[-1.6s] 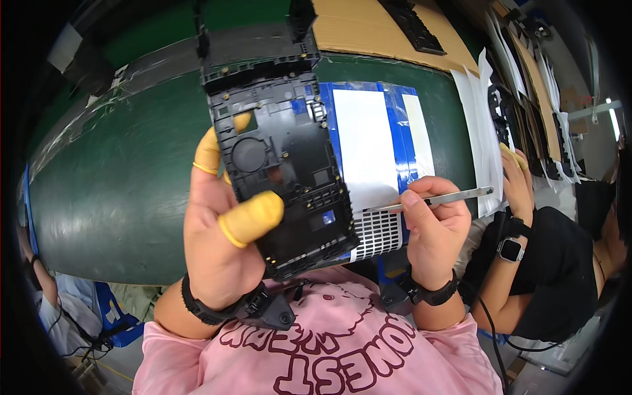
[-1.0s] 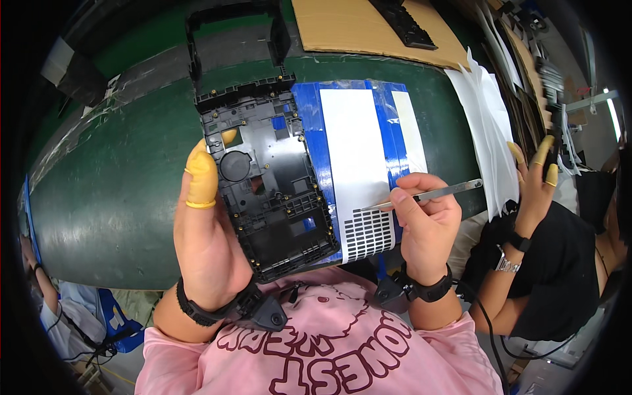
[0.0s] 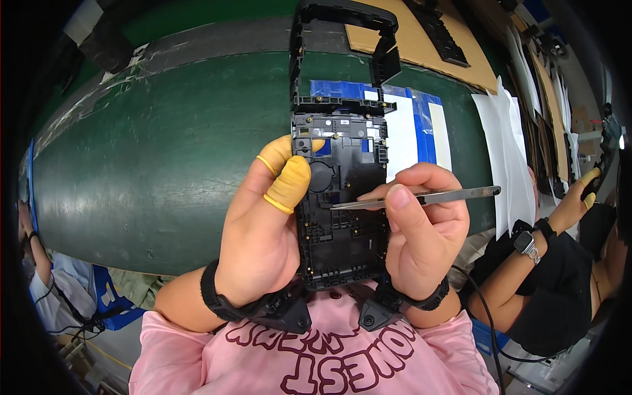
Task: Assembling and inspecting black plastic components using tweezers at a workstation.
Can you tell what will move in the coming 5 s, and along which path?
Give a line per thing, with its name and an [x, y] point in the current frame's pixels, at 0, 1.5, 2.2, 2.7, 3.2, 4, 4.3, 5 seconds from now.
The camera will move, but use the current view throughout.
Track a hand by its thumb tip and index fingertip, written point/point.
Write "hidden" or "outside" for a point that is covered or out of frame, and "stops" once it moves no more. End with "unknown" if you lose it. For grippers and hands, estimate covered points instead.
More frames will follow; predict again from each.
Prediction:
metal tweezers: [419, 199] [484, 217] [476, 219] [474, 216] [456, 219] [459, 230] [416, 237] [408, 240]
black plastic housing: [342, 158] [324, 158] outside hidden hidden hidden hidden hidden
black plastic housing: [439, 34] [439, 34] [439, 34] [394, 6] [305, 151] [327, 173] [326, 172] [324, 185]
left hand: [290, 156]/[325, 137] [323, 204]/[310, 140] [441, 23]/[414, 11] outside [229, 144]/[254, 100] [288, 168]/[305, 133] [285, 167]/[318, 131] [288, 174]/[318, 135]
right hand: [397, 199]/[403, 173] [485, 210]/[488, 192] [468, 215]/[473, 202] [456, 208]/[464, 197] [433, 215]/[442, 199] [446, 225]/[455, 208] [386, 239]/[400, 211] [382, 241]/[392, 217]

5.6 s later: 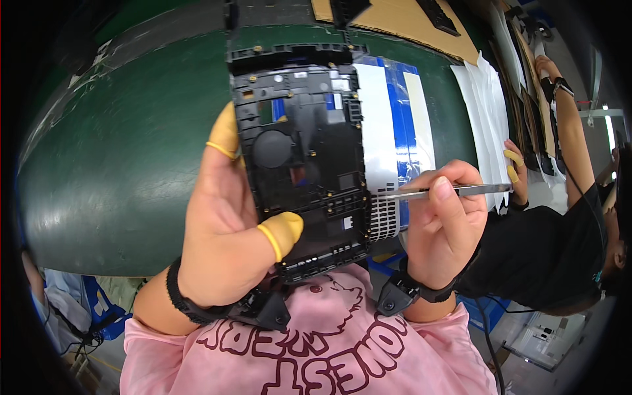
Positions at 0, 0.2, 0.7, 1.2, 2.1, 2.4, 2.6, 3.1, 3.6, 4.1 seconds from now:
metal tweezers: [444, 193] [435, 191] [429, 187] [426, 190] [399, 183] [415, 182] [425, 180] [448, 178] [469, 189] [463, 189]
black plastic housing: [301, 138] [296, 128] [288, 133] [302, 142] [305, 152] [304, 151] [303, 152] [304, 143] [236, 30] hidden
left hand: [307, 220]/[258, 102] [310, 215]/[257, 91] [210, 123]/[267, 99] [237, 125]/[297, 111] [242, 132]/[299, 113] [243, 132]/[297, 111] [241, 134]/[297, 113] [290, 158]/[299, 108] [231, 35]/[248, 8] outside
right hand: [433, 187]/[441, 169] [415, 185]/[423, 167] [410, 184]/[416, 168] [408, 184]/[418, 152] [373, 180]/[381, 152] unknown

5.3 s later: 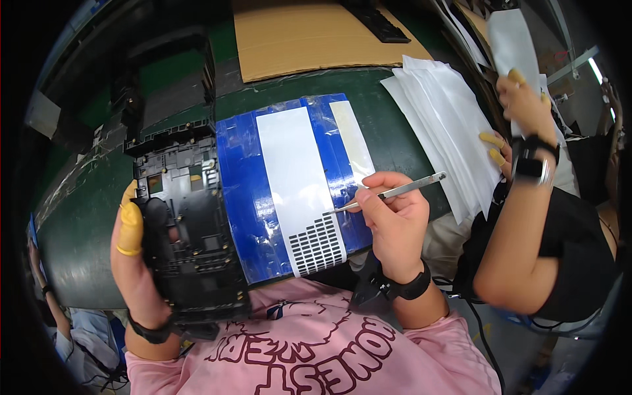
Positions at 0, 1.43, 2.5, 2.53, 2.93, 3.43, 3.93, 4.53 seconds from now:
metal tweezers: [387, 195] [303, 220] [357, 198] [369, 194] [380, 202] [382, 202] [298, 217] [287, 216]
black plastic housing: [183, 197] [204, 189] [218, 186] [216, 184] [197, 185] [200, 193] [214, 203] [218, 205]
left hand: [122, 199]/[145, 175] [186, 196]/[205, 158] [225, 249]/[194, 160] [223, 249]/[191, 161] [166, 196]/[188, 156] [172, 187]/[203, 155] [182, 195]/[220, 165] [179, 198]/[215, 168]
right hand: [361, 194]/[365, 181] [282, 227]/[285, 201] [337, 200]/[343, 175] [358, 191]/[365, 164] [360, 201]/[365, 185] [369, 202]/[372, 182] [276, 224]/[281, 193] [273, 220]/[280, 191]

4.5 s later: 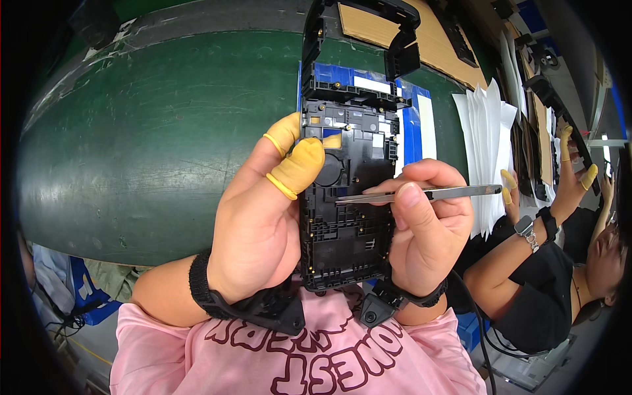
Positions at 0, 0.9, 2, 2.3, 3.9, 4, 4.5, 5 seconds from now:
metal tweezers: [421, 196] [420, 195] [426, 197] [420, 196] hidden [422, 197] [445, 195] [481, 195]
black plastic housing: [352, 160] hidden [363, 164] [352, 162] [346, 162] [347, 162] [351, 165] [367, 161]

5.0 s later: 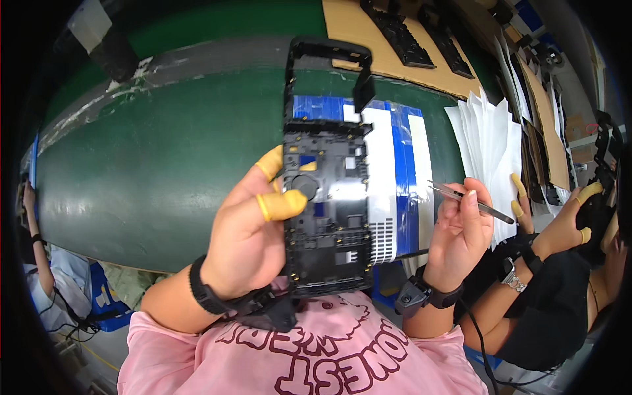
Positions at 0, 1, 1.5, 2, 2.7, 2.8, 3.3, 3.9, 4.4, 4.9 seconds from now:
metal tweezers: [472, 202] [471, 221] [431, 225] [437, 220] [417, 319] [415, 325] [404, 351] [382, 357] [351, 353] [376, 299]
black plastic housing: [328, 176] [245, 46] outside outside outside outside hidden hidden hidden hidden
black plastic housing: [399, 36] [348, 9] [268, 163] [298, 152] [320, 217] [322, 225] [314, 254] [277, 255] [238, 234] [261, 187]
left hand: [300, 195]/[316, 143] outside [206, 122]/[262, 112] [243, 133]/[276, 121] [251, 252]/[294, 184] [243, 269]/[287, 193] [231, 323]/[272, 235] [195, 327]/[224, 244] [144, 300]/[174, 219] [155, 236]/[198, 150]
right hand: [473, 196]/[468, 181] [452, 216]/[449, 203] [405, 220]/[414, 212] [413, 216]/[421, 206] [392, 325]/[411, 292] [389, 328]/[406, 296] [376, 354]/[393, 323] [359, 360]/[373, 328] [323, 357]/[337, 316] [346, 302]/[363, 257]

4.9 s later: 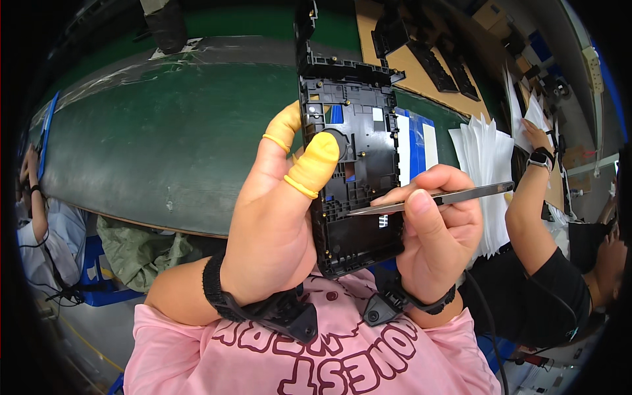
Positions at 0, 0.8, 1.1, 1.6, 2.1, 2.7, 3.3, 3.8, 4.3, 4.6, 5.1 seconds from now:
metal tweezers: [433, 200] [454, 196] [447, 204] [449, 205] [460, 198] [421, 169] [418, 163] [418, 164] [420, 166] [426, 165] [468, 177]
black plastic housing: [353, 140] [358, 143] [343, 121] [326, 118] [344, 133] [356, 139] hidden hidden hidden [358, 143] [328, 108]
left hand: [322, 133]/[338, 101] [356, 192]/[330, 110] [335, 145]/[312, 92] [315, 113]/[306, 89] [308, 106]/[322, 99] [323, 123]/[341, 115] unknown
right hand: [416, 201]/[423, 176] [441, 189]/[446, 180] [430, 199]/[438, 189] [434, 201]/[440, 192] [457, 192]/[460, 181] [405, 175]/[413, 146] [406, 167]/[411, 143] [403, 164]/[408, 145] [407, 163]/[410, 147] [409, 168]/[414, 147] [465, 175]/[470, 160]

